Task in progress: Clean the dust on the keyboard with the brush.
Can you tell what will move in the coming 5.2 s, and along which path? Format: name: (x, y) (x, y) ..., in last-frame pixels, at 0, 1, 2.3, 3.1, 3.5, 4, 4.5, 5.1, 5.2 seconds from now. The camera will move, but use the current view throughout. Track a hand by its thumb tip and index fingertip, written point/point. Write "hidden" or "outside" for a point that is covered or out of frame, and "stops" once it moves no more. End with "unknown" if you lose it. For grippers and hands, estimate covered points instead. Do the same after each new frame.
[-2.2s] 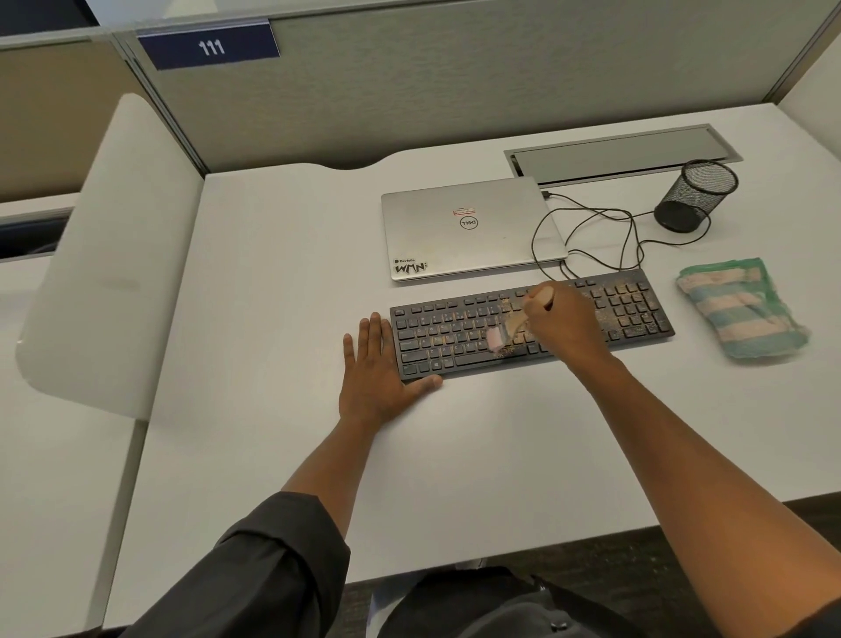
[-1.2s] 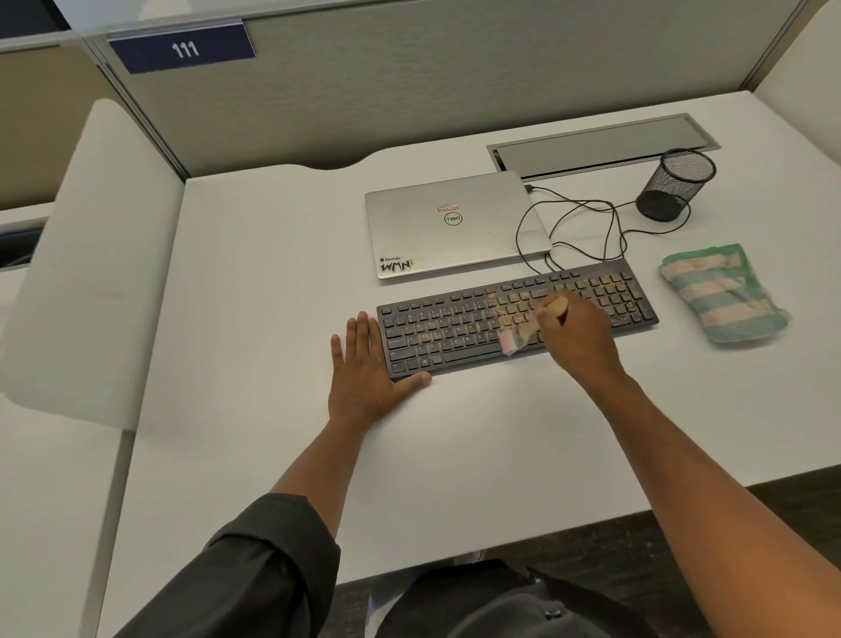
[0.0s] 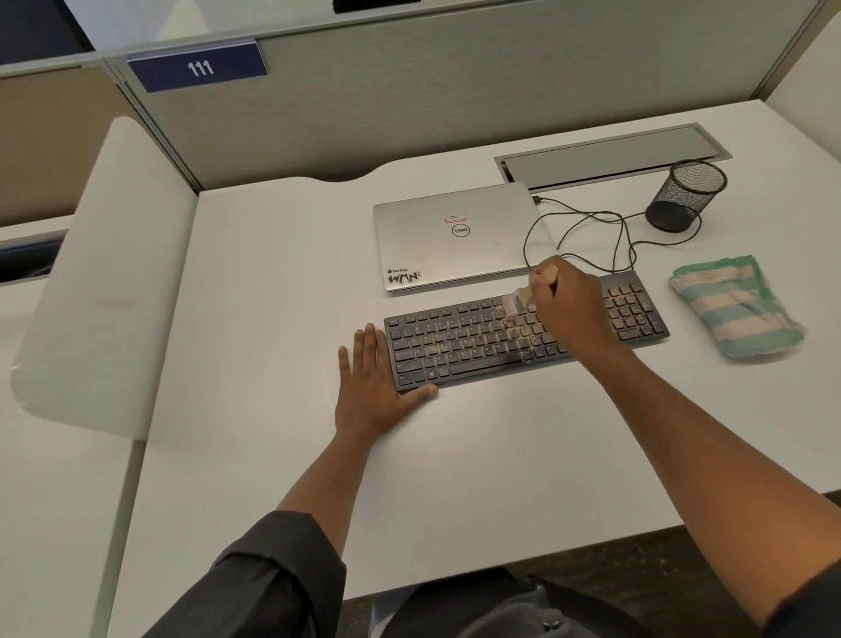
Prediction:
small wooden-handled brush: (528, 295) (507, 302) (518, 299) (517, 304) (515, 316) (511, 304) (506, 327) (515, 315) (517, 303)
right hand: (539, 275)/(534, 283) (510, 288)/(506, 300) (527, 288)/(524, 307) (520, 292)/(512, 302) (521, 310)/(510, 315) (520, 300)/(506, 305) (514, 315)/(501, 323) (525, 296)/(530, 312) (529, 285)/(526, 299)

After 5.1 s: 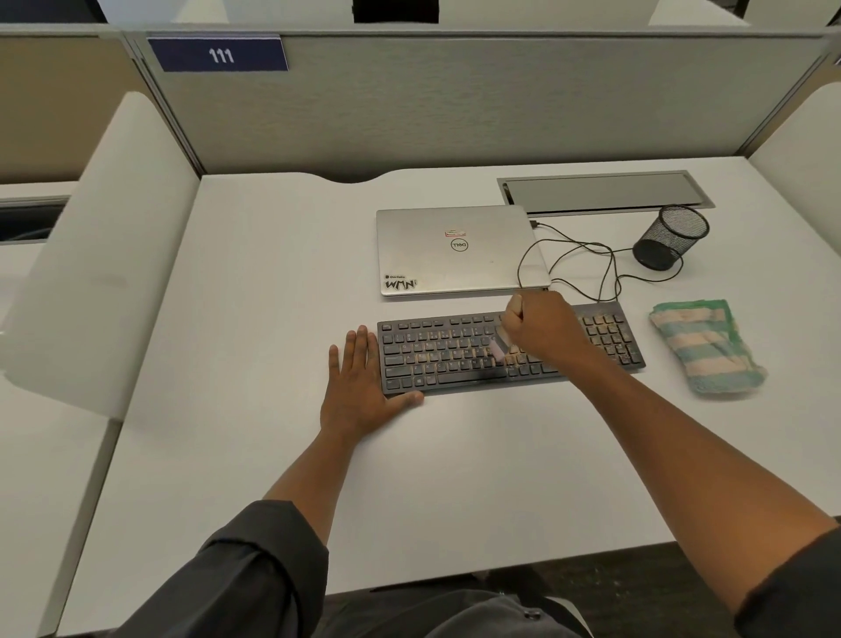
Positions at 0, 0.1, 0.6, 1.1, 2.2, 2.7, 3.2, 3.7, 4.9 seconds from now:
small wooden-handled brush: (506, 333) (509, 322) (519, 338) (507, 331) (509, 350) (525, 350) (521, 327) stops
right hand: (518, 315)/(520, 332) (522, 305)/(518, 319) (533, 316)/(524, 326) (519, 311)/(510, 324) (526, 333)/(519, 344) (540, 333)/(529, 342) (538, 323)/(526, 327) (532, 311)/(520, 320) (533, 315)/(520, 317)

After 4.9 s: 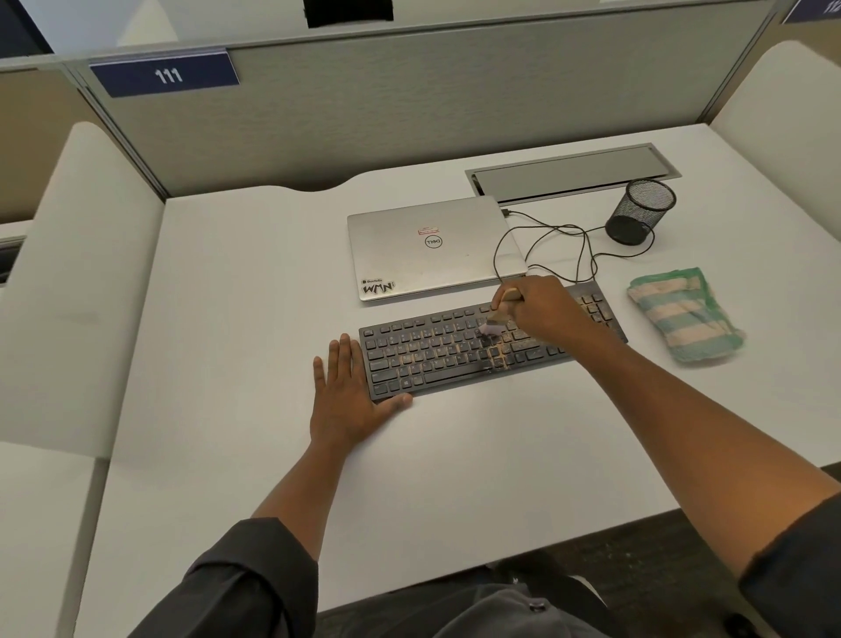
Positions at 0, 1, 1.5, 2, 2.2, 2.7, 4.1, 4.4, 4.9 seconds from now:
small wooden-handled brush: (499, 317) (500, 318) (490, 307) (496, 311) (507, 333) (509, 336) (515, 340) (519, 369) (515, 364)
right hand: (509, 305)/(497, 309) (510, 320)/(494, 321) (506, 312)/(484, 309) (507, 311)/(489, 308) (515, 332)/(500, 334) (518, 339)/(504, 343) (529, 343)/(505, 336) (530, 377)/(510, 367) (527, 373)/(509, 368)

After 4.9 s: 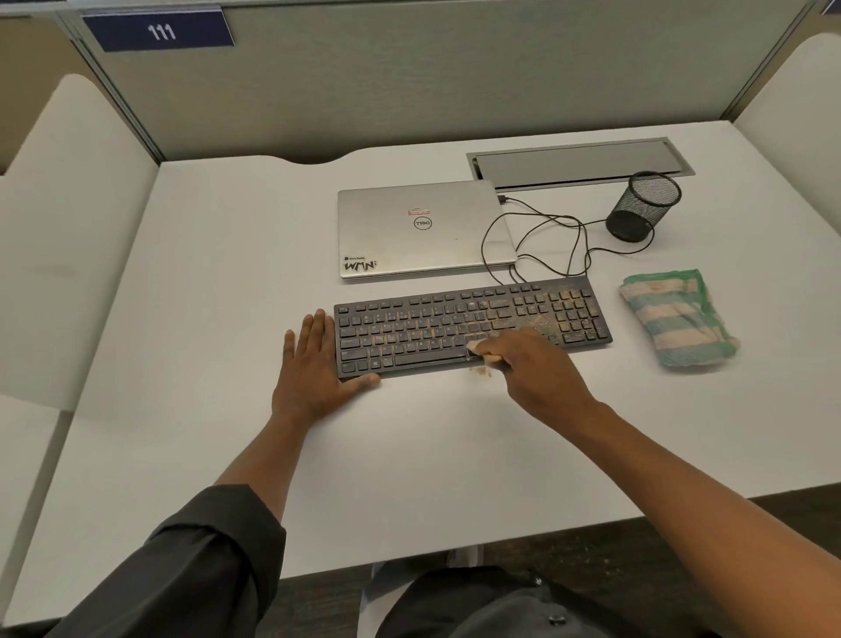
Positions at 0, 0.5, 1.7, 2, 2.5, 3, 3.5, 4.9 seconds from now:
small wooden-handled brush: (485, 353) (476, 333) (496, 293) (500, 275) (503, 287) (516, 300) (521, 312) (504, 337)
right hand: (496, 362)/(478, 356) (486, 334)/(468, 328) (502, 291)/(496, 295) (508, 277)/(498, 282) (515, 285)/(504, 288) (528, 301)/(519, 303) (526, 311)/(520, 305) (504, 331)/(513, 353)

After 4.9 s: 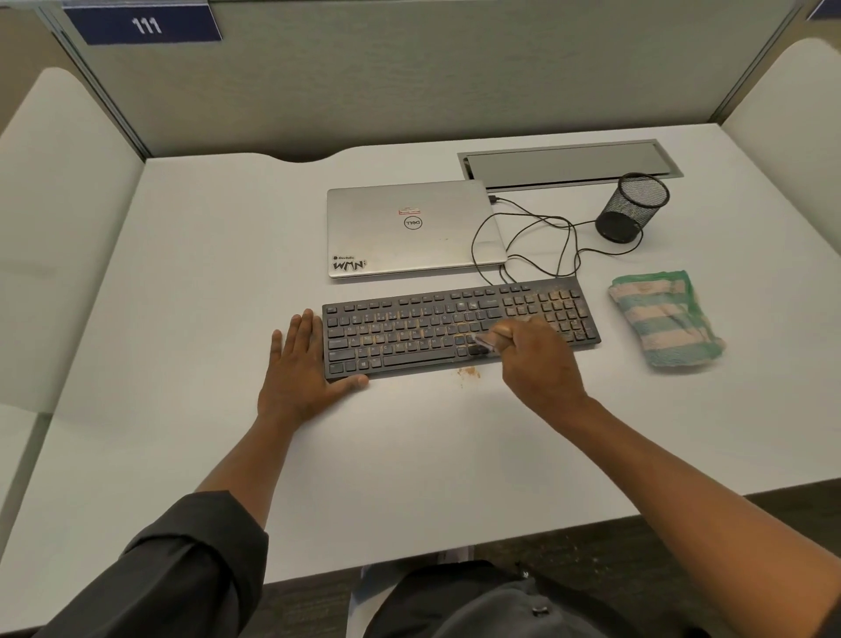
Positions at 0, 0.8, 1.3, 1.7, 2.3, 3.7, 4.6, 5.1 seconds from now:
small wooden-handled brush: (493, 338) (499, 322) (503, 329) (514, 331) (526, 327) (485, 295) (506, 286) (493, 298)
right hand: (493, 332)/(502, 354) (516, 304)/(518, 327) (519, 306)/(514, 321) (528, 305)/(519, 316) (536, 309)/(528, 323) (497, 274)/(490, 285) (519, 260)/(510, 274) (512, 275)/(502, 285)

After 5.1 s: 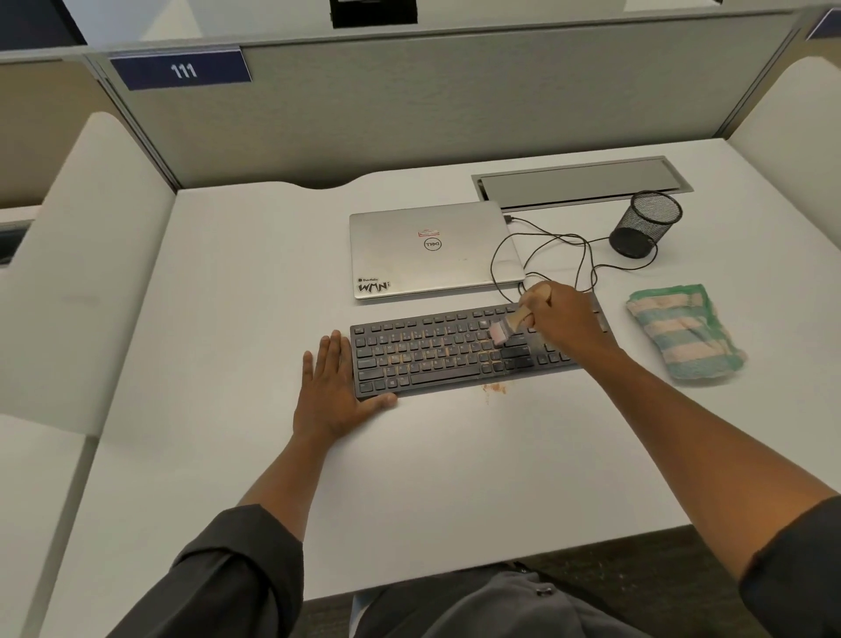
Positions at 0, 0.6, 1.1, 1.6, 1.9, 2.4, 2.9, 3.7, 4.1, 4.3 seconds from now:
small wooden-handled brush: (516, 317) (510, 319) (521, 322) (542, 327) (533, 328) (558, 328) (554, 318) (548, 328) (551, 295) (561, 322)
left hand: (396, 393)/(343, 336) (395, 394)/(340, 337) (393, 393)/(340, 337) (394, 394)/(340, 337) (412, 392)/(355, 329) (464, 350)/(426, 307) (505, 338)/(471, 301) (493, 334)/(472, 301) stops
right hand: (535, 295)/(525, 304) (522, 304)/(517, 313) (535, 306)/(529, 313) (558, 305)/(550, 310) (552, 309)/(542, 315) (572, 309)/(563, 315) (566, 302)/(561, 309) (552, 328)/(543, 332) (556, 294)/(544, 292) (567, 322)/(554, 318)

